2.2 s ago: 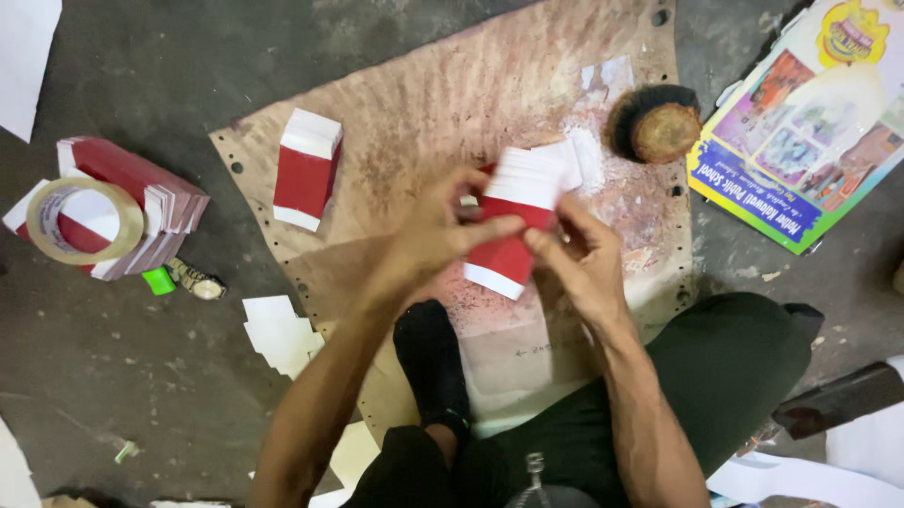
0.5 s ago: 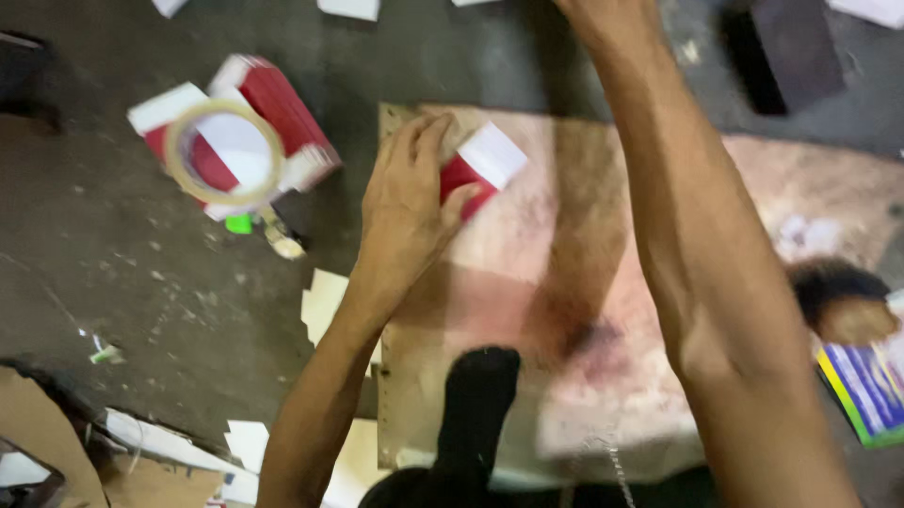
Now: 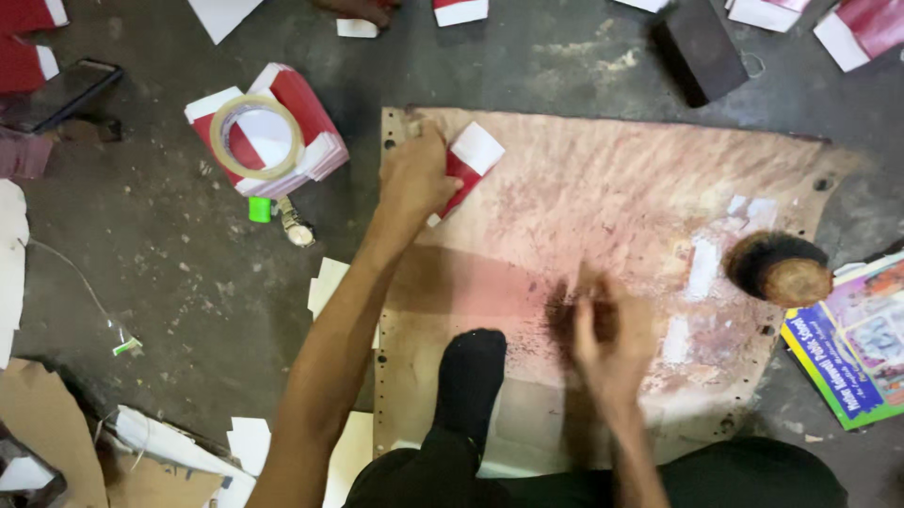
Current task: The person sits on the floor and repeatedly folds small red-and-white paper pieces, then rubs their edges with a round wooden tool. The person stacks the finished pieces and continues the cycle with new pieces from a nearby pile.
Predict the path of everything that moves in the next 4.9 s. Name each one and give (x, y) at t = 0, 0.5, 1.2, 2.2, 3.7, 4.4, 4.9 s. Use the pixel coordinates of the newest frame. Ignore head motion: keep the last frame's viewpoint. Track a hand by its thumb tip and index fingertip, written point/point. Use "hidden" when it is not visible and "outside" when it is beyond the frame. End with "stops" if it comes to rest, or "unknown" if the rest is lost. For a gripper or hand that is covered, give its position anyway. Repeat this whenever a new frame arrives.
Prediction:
stack of folded red-and-white papers: (460, 171) (484, 64) (465, 110) stops
roll of clear tape: (256, 137) (256, 137) (281, 187) (261, 151) (278, 147) stops
bundle of unfolded red-and-white papers: hidden hidden hidden (265, 111) (536, 308) (532, 324) (543, 307)
left hand: (455, 186)/(433, 150) (471, 79)/(460, 38) (277, 177)/(232, 154) (221, 133)/(209, 135) (512, 313)/(516, 285) (524, 307)/(529, 284) (532, 306)/(523, 279)
right hand: (584, 296)/(603, 270) (564, 304)/(589, 277) (366, 137)/(382, 113) (271, 147)/(284, 114) (545, 321)/(584, 279) (542, 311)/(576, 281) (533, 320)/(553, 299)

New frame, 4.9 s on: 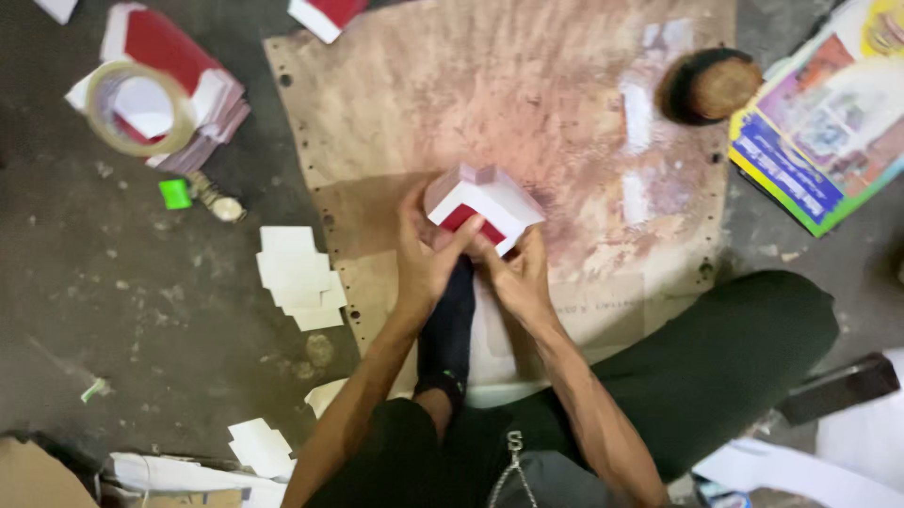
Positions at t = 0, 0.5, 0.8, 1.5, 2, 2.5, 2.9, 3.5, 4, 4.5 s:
bundle of unfolded red-and-white papers: (482, 209) (478, 214) (478, 216) (508, 230) (539, 214) (545, 205) (538, 203) (536, 204) (524, 210) (542, 205)
left hand: (467, 210)/(453, 186) (479, 233)/(477, 228) (487, 220)/(485, 213) (492, 249)/(486, 234) (517, 234)/(510, 210) (522, 226)/(518, 199) (520, 242)/(504, 190) (498, 259)/(530, 235) (519, 250)/(539, 209) (518, 248)/(548, 205)
right hand: (475, 226)/(491, 199) (515, 219)/(515, 211) (527, 215)/(532, 202) (521, 236)/(531, 232) (542, 224)/(583, 210) (544, 216)/(559, 206) (540, 216)/(582, 195) (543, 211)/(596, 164) (552, 218)/(599, 180) (538, 234)/(580, 190)

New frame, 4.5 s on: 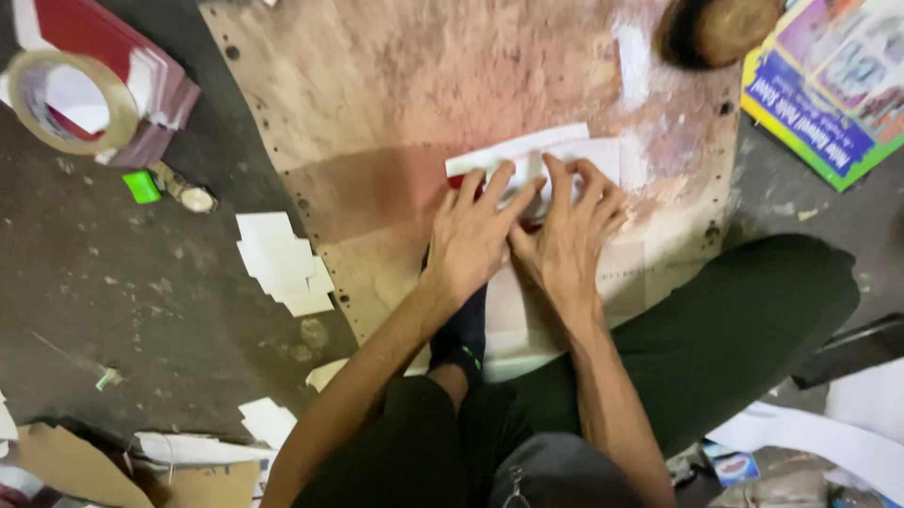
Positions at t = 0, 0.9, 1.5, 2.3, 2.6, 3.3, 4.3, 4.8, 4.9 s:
round wooden rubbing tool: (723, 27) (850, 84) (588, 177) (565, 217) (605, 183) (863, 47) (549, 189) (616, 175) (610, 215)
bundle of unfolded red-and-white papers: (534, 171) (527, 174) (540, 161) (535, 191) (536, 193) (520, 174) (525, 189) (526, 196) (520, 190)
left hand: (509, 221)/(541, 171) (524, 220)/(534, 175) (531, 225)/(504, 150) (515, 226)/(495, 150) (507, 229)/(544, 187) (489, 235)/(532, 197) (510, 236)/(500, 169) (500, 242)/(546, 209) (501, 229)/(544, 199)
right hand: (532, 203)/(578, 151) (851, 81)/(886, 69) (586, 200)/(612, 162) (545, 203)/(570, 166) (581, 185)/(612, 149) (835, 75)/(876, 69) (541, 215)/(567, 184) (587, 190)/(614, 160) (593, 186)/(619, 162)

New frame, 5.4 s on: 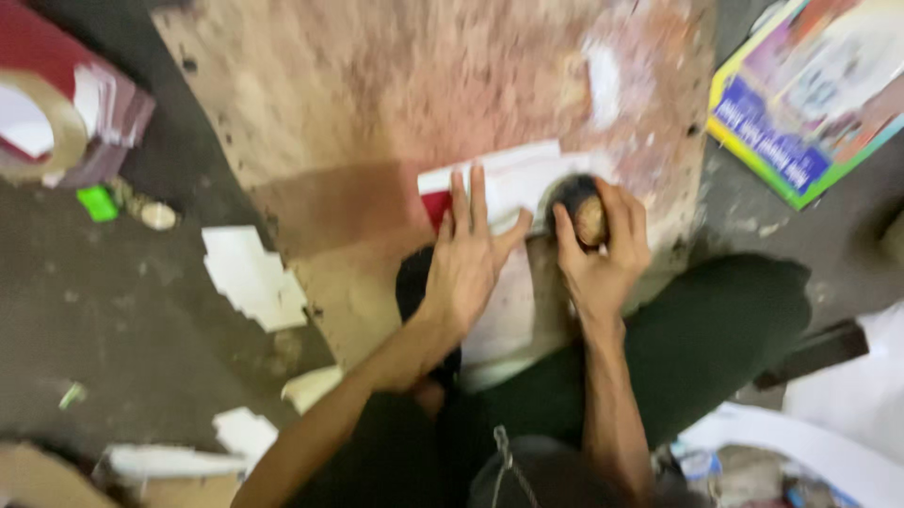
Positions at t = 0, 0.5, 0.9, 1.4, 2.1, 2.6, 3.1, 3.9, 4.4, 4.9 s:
round wooden rubbing tool: (582, 213) (538, 244) (746, 122) stops
bundle of unfolded red-and-white papers: (504, 189) (521, 195) (528, 185) (548, 192) (542, 187) (489, 227) (487, 242) (466, 245) (433, 236) (468, 257)
bundle of unfolded red-and-white papers: hidden hidden hidden (358, 140) (329, 149) stops
stack of folded red-and-white papers: hidden hidden hidden hidden hidden hidden hidden hidden (471, 259) (478, 212)
left hand: (487, 238)/(526, 202) (499, 233)/(487, 162) (493, 200)/(515, 153) (378, 183)/(352, 110) (527, 201)/(543, 91) (488, 237)/(480, 223) (463, 275)/(463, 248) (439, 274)/(436, 227) (410, 261)/(400, 217) (454, 269)/(446, 230)
right hand: (571, 202)/(613, 175) (523, 228)/(554, 199) (678, 146)/(766, 92) (518, 242)/(581, 162) (548, 215)/(590, 197) (540, 247)/(558, 226) (492, 264)/(496, 269) (507, 263)/(512, 243) (490, 262)/(505, 242) (513, 253)/(500, 237)

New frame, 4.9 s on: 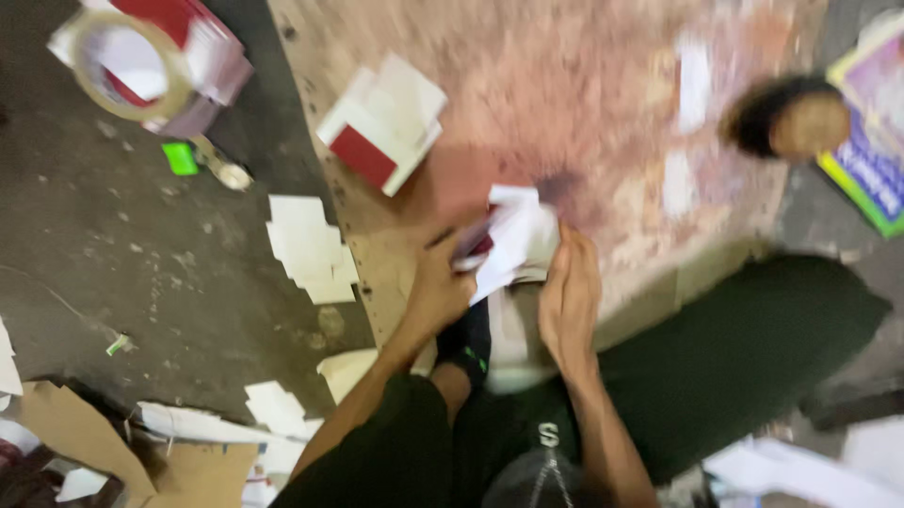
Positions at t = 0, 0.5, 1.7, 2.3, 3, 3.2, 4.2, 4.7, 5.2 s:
bundle of unfolded red-and-white papers: (504, 244) (501, 234) (444, 206) (459, 213) (470, 202) (510, 233) (485, 227) (482, 207) (500, 226)
stack of folded red-and-white papers: (517, 202) (526, 261) (532, 211) (523, 240) (521, 238) (521, 272) (520, 261) (512, 258) (508, 221)
left hand: (490, 253)/(486, 214) (483, 239)/(474, 202) (426, 223)/(413, 189) (439, 230)/(441, 206) (449, 230)/(438, 199) (479, 247)/(475, 208) (466, 237)/(461, 209) (469, 242)/(470, 226) (471, 249)/(472, 230)
right hand: (549, 244)/(536, 229) (548, 234)/(546, 215) (521, 247)/(540, 224) (514, 267)/(528, 230) (509, 264)/(526, 242) (544, 259)/(545, 244) (545, 254)/(542, 239) (534, 272)/(530, 265) (540, 267)/(541, 250)

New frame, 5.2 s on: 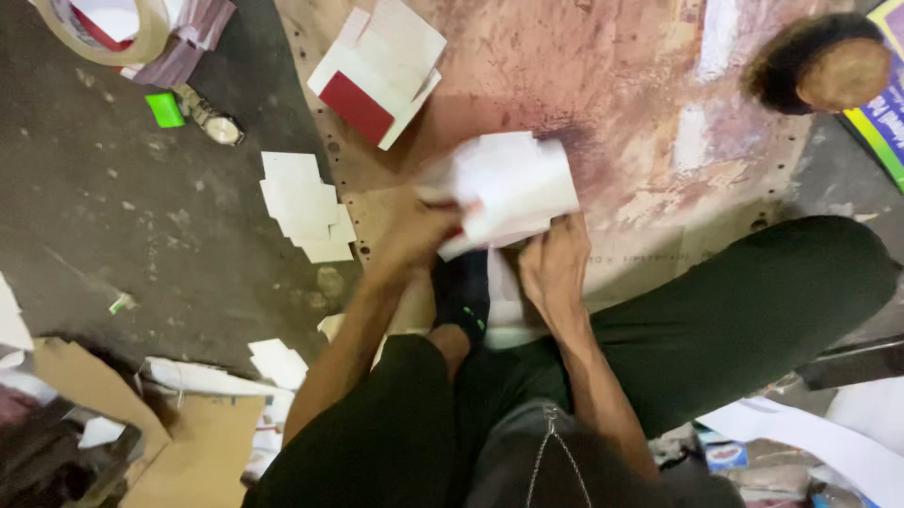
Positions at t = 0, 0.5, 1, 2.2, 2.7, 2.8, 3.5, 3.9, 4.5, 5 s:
bundle of unfolded red-and-white papers: (500, 192) (494, 208) (496, 215) (490, 211) (488, 199) (474, 160) (482, 209) (480, 190) (480, 211) (477, 224)
stack of folded red-and-white papers: (509, 188) (505, 146) (513, 164) (515, 172) (518, 224) (516, 215) (503, 154) (519, 216) (507, 162) (507, 173)
left hand: (470, 217)/(471, 197) (470, 210)/(456, 176) (471, 200)/(461, 175) (478, 203)/(468, 175) (458, 205)/(446, 168) (458, 201)/(461, 188) (457, 218)/(457, 198) (472, 224)/(458, 214) (473, 218)/(460, 199) (473, 216)/(454, 182)
right hand: (541, 235)/(543, 218) (542, 225)/(537, 201) (536, 210)/(535, 191) (527, 205)/(536, 175) (521, 211)/(536, 177) (520, 232)/(529, 206) (513, 247)/(517, 228) (520, 232)/(527, 212) (513, 231)/(520, 205) (511, 231)/(518, 208)

